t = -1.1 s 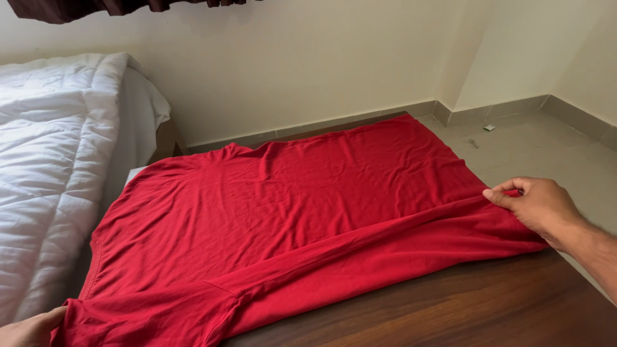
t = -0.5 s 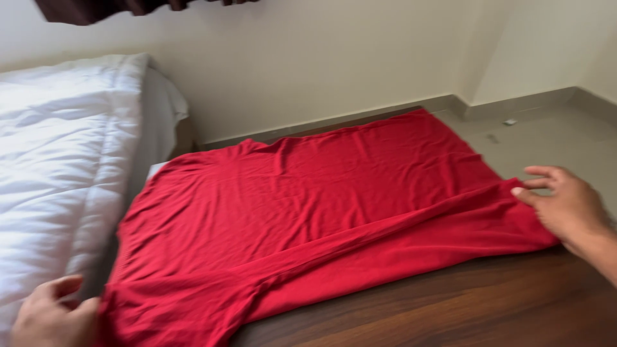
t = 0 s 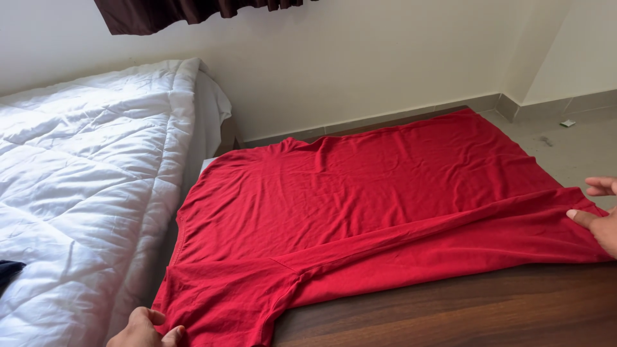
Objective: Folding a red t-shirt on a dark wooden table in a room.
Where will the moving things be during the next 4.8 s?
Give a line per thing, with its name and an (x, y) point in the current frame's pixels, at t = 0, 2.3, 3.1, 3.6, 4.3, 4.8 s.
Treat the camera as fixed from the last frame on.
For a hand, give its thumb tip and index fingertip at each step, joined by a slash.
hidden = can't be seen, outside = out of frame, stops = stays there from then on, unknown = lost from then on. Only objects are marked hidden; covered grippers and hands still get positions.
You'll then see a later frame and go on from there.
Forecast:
red t-shirt: (362, 212) (360, 210) (357, 237) (347, 232) (355, 232) (357, 233)
left hand: (179, 330)/(149, 322) (170, 311)/(148, 318) (190, 304)/(178, 288) (275, 285)/(266, 270) (287, 279)/(276, 270) (288, 280)/(278, 265)
right hand: (574, 208)/(595, 187) (598, 226)/(606, 212) (605, 245)/(616, 224) (559, 226)/(558, 209) (575, 209)/(575, 210) (581, 188)/(585, 190)

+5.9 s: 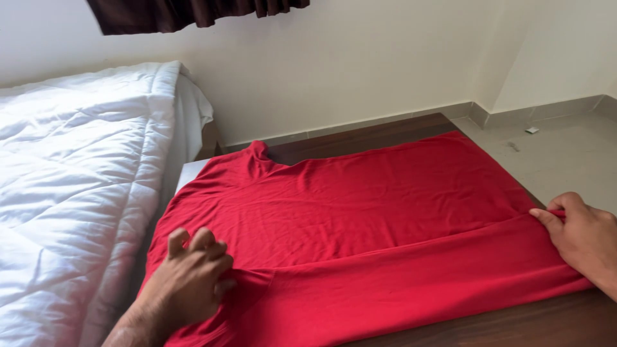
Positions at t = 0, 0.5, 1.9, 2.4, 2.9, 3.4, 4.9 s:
red t-shirt: (352, 239) (355, 239) (345, 249) (356, 249) (332, 260) (344, 244) (350, 245)
left hand: (228, 282)/(225, 272) (189, 285)/(172, 276) (116, 340)/(120, 340) outside (208, 330)/(205, 318) (253, 323)/(240, 279) (218, 315)/(217, 291)
right hand: (532, 212)/(557, 212) (536, 206)/(557, 215) (284, 299)/(285, 264) (222, 274)/(227, 246) (254, 307)/(256, 297) (307, 328)/(304, 276) (535, 213)/(537, 213)

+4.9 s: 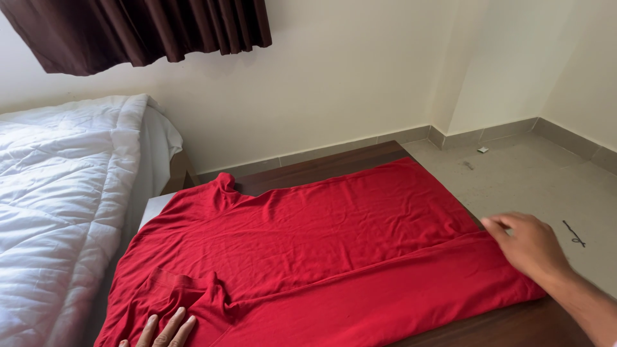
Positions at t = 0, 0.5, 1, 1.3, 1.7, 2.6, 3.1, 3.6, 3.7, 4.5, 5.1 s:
red t-shirt: (318, 265) (317, 265) (317, 266) (324, 265) (324, 265) (324, 265) (328, 257) (325, 257) (325, 257) (322, 268) (337, 283)
left hand: (192, 343)/(191, 319) (191, 343)/(190, 318) (190, 344)/(190, 316) (167, 346)/(167, 319) (213, 343)/(205, 314) (155, 304)/(172, 265) (175, 268)/(173, 270) (173, 267)/(173, 262) (172, 267)/(169, 265) (134, 281)/(130, 279) outside
right hand: (484, 227)/(487, 227) (468, 222)/(482, 227) (467, 260)/(459, 230) (476, 266)/(469, 228) (399, 289)/(381, 258) (331, 269)/(332, 260) (229, 281)/(233, 266) (243, 270)/(243, 267) (243, 270)/(244, 267) (236, 272)/(234, 262) outside

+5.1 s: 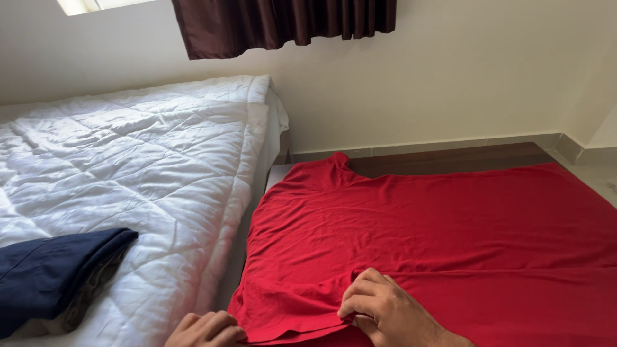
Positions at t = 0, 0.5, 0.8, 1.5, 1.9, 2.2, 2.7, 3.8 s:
left hand: (237, 342)/(239, 331) (235, 345)/(238, 338) (233, 334)/(239, 321) (248, 280)/(241, 274) (311, 313)/(298, 283) (269, 312)/(258, 301) (252, 344)/(250, 339) (310, 310)/(295, 266)
right hand: (352, 322)/(344, 318) (346, 339)/(340, 334) (355, 325)/(341, 321) (349, 296)/(347, 275) (345, 306)/(348, 270) (340, 312)/(337, 285) (332, 343)/(336, 322) (377, 300)/(387, 254)

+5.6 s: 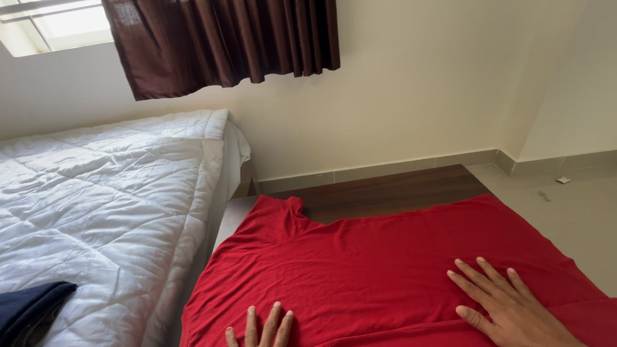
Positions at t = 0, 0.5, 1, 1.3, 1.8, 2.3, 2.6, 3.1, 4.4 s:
red t-shirt: (390, 299) (398, 300) (386, 295) (386, 295) (386, 295) (386, 295) (386, 295) (386, 295) (385, 284)
right hand: (463, 311)/(456, 268) (487, 322)/(478, 274) (477, 300)/(469, 265) (447, 272)/(441, 245) (431, 233)/(432, 215) (438, 218)/(441, 199) (457, 211)/(461, 195) (457, 208)/(464, 194) (464, 197)/(463, 185)

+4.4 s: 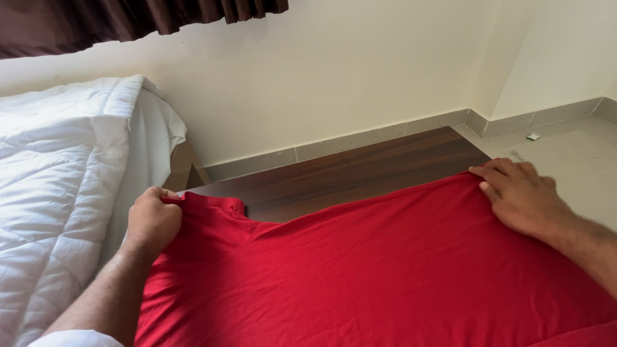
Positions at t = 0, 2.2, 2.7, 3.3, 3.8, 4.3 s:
red t-shirt: (371, 294) hidden (360, 316) (381, 325) (393, 332) (404, 327)

